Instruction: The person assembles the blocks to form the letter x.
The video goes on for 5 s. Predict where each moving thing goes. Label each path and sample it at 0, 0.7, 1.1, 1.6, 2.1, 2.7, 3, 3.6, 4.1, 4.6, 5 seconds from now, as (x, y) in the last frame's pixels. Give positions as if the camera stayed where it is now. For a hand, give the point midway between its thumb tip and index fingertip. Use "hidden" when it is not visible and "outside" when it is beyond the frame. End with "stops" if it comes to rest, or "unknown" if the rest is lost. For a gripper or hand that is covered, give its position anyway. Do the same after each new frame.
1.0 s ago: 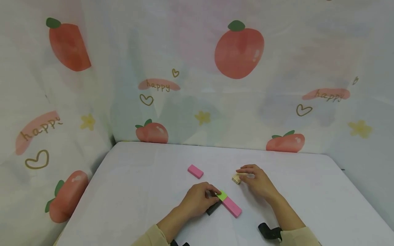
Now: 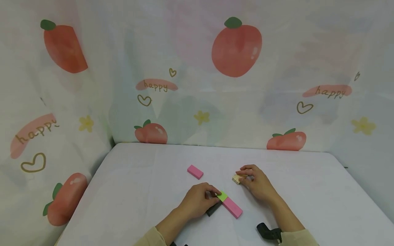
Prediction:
cream wooden block: (239, 178) (237, 179) (237, 179) (237, 179) (236, 181) (235, 182) stops
right hand: (245, 175) (243, 177) (243, 178) (243, 179) (243, 180) (241, 181) (241, 181) (240, 182) stops

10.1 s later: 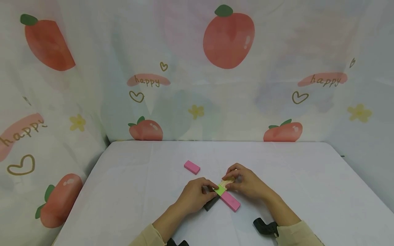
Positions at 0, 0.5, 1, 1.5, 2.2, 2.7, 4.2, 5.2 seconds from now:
left hand: (224, 192) (224, 192) (224, 192) (224, 192) (224, 192) (224, 192) (210, 176) (203, 165)
right hand: (231, 184) (231, 184) (231, 183) (232, 182) (232, 189) (231, 194) stops

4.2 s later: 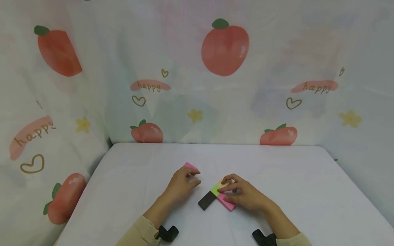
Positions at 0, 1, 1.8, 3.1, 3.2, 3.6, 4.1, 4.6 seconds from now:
left hand: (207, 177) (201, 166) (201, 169) (203, 169) stops

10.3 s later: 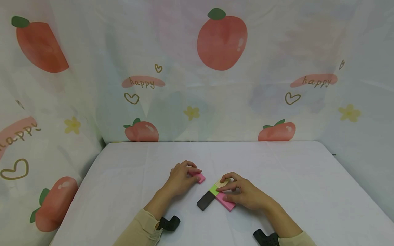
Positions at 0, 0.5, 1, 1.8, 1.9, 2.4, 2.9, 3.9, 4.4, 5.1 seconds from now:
pink block: (198, 176) (198, 177) (200, 178) (201, 178) (201, 178) (202, 179) (202, 180) (204, 181) stops
left hand: (208, 174) (208, 175) (209, 175) (210, 176) (210, 176) (211, 176) (211, 176) (213, 179) stops

